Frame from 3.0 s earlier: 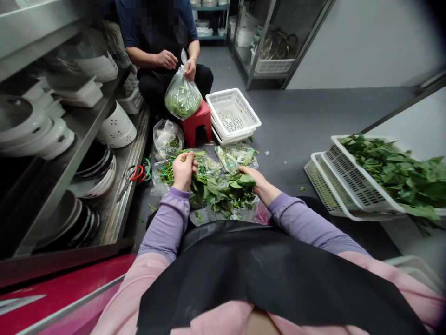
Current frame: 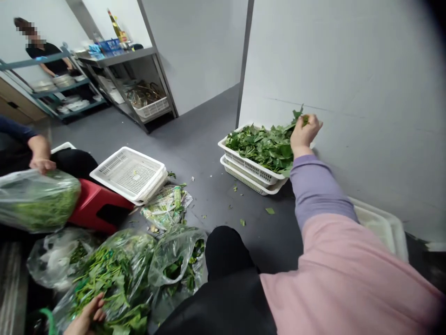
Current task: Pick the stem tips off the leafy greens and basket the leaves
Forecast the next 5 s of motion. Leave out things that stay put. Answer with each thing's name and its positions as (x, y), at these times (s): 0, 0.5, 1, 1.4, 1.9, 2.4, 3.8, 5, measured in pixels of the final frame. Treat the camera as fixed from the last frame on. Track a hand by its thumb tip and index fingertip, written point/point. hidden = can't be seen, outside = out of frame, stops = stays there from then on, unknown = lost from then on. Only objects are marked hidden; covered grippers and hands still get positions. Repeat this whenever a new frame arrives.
handful of picked green leaves: (291, 132) (281, 141) hidden hidden hidden hidden hidden hidden
small bunch of leafy stems: (122, 321) (137, 296) (153, 269) outside outside outside outside outside

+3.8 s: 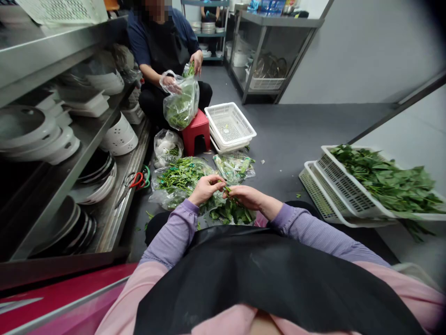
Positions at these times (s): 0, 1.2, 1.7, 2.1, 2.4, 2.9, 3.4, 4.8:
small bunch of leafy stems: (229, 203) (227, 199) (225, 198) (225, 193) (229, 196) (227, 199) (254, 190) (223, 201)
left hand: (227, 184)/(226, 185) (223, 183)/(222, 186) (221, 181)/(219, 185) (219, 180)/(219, 182) (222, 181)/(221, 185) (219, 180)/(215, 185) (195, 165)/(192, 167) (190, 166)/(192, 167)
right hand: (229, 194)/(225, 199) (230, 193)/(227, 194) (231, 191)/(235, 195) (230, 184)/(234, 188) (238, 187)/(241, 190) (232, 198)/(235, 201) (250, 172)/(247, 171) (224, 189)/(223, 191)

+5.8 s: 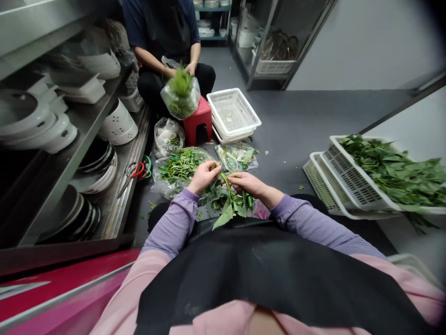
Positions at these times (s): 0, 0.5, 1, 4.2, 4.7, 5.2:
clear plastic bag of greens: (231, 201) (231, 201) (231, 201) (243, 187) (245, 192) (229, 193)
left hand: (222, 168)/(218, 174) (221, 165)/(216, 171) (184, 156)/(190, 155) unknown
right hand: (227, 180)/(223, 185) (228, 174)/(231, 179) unknown

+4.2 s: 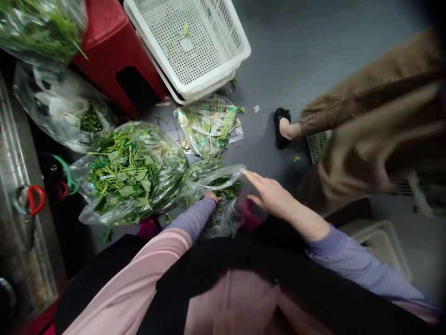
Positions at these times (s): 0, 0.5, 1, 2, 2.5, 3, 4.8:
large bundle of leafy greens: hidden hidden (217, 301) outside outside outside outside
clear plastic bag of greens: (217, 198) (220, 200) (200, 198) stops
right hand: (249, 196)/(242, 173) (251, 199)/(244, 172) outside/(200, 303) unknown

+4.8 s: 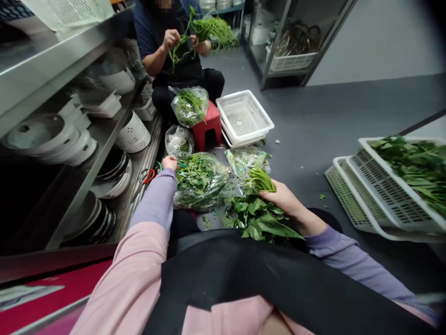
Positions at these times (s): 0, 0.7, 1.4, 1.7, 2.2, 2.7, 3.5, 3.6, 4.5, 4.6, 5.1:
large bundle of leafy greens: (262, 208) (244, 211) (235, 215) (230, 215) (225, 215) (226, 212) (211, 196) (205, 191) (217, 209) (218, 209) (211, 204)
right hand: (259, 193)/(258, 187) (237, 189)/(230, 189) (230, 193)/(233, 188) (236, 189)/(240, 190) (234, 184)/(232, 190) (232, 192)/(229, 201) (244, 174)/(246, 181) unknown

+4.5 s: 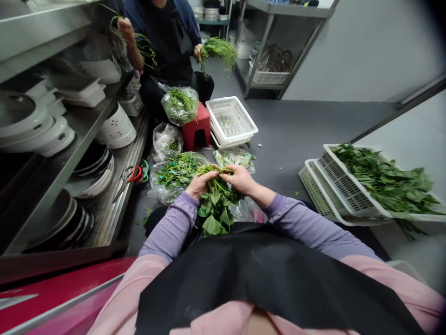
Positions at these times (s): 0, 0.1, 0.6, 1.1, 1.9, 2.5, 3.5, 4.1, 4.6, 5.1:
large bundle of leafy greens: (216, 200) (218, 201) (211, 196) (219, 201) (223, 202) (220, 201) (225, 199) (220, 197) (221, 196) (216, 194)
left hand: (218, 172)/(218, 167) (218, 172)/(217, 170) (211, 170)/(209, 170) (222, 175)/(221, 172) (224, 176)/(221, 174) (216, 174)/(216, 171) (225, 179)/(222, 176) (214, 170)/(211, 166) (217, 172)/(213, 169) (214, 167)/(210, 166)
right hand: (221, 175)/(220, 174) (222, 175)/(221, 174) (250, 156)/(252, 160) (224, 178)/(228, 181) (228, 172)/(227, 172) (227, 182)/(224, 179) (246, 164)/(247, 170) (233, 175)/(231, 180) (232, 182)/(235, 185) (232, 174)/(232, 176)

